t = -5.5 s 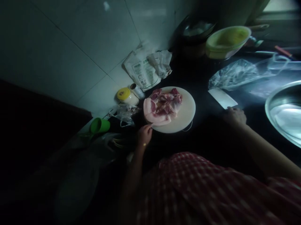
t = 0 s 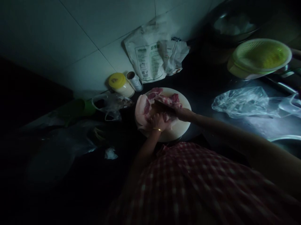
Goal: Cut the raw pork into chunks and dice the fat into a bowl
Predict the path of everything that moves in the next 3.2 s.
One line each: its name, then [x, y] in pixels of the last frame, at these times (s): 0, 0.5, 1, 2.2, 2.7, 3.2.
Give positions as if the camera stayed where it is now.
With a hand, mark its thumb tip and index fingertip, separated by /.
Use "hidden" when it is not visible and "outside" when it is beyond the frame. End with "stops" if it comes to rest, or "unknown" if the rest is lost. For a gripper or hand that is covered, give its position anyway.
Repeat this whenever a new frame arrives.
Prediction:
steel cleaver: hidden [163, 107] [177, 111] hidden hidden hidden
left hand: [170, 120]/[161, 114] [168, 125]/[162, 114] [166, 126]/[161, 115] [163, 125]/[161, 119] stops

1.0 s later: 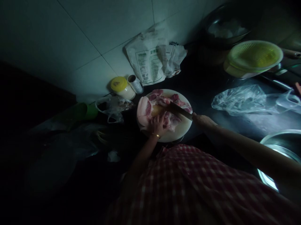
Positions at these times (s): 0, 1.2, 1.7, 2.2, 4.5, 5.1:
left hand: [169, 126]/[163, 115] [165, 124]/[163, 119] [165, 125]/[163, 119] [165, 126]/[163, 120] [153, 134]/[151, 126] [153, 134]/[151, 125]

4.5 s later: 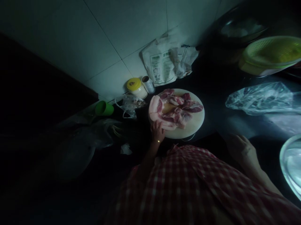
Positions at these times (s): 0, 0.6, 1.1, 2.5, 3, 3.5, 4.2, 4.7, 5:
steel cleaver: hidden hidden hidden hidden hidden [214, 116] [183, 116] [171, 104] [179, 110]
left hand: [163, 130]/[162, 122] [164, 130]/[162, 122] [163, 129]/[162, 122] [165, 130]/[165, 123] [165, 131]/[165, 126] [171, 124]/[170, 118] [176, 120]/[175, 113] unknown

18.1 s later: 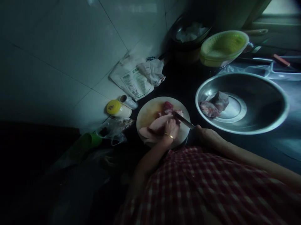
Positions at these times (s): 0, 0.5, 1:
left hand: [177, 127]/[176, 126] [171, 120]/[164, 115] [166, 121]/[165, 119]
right hand: [198, 133]/[199, 130] [194, 129]/[194, 127] [190, 134]/[191, 128]

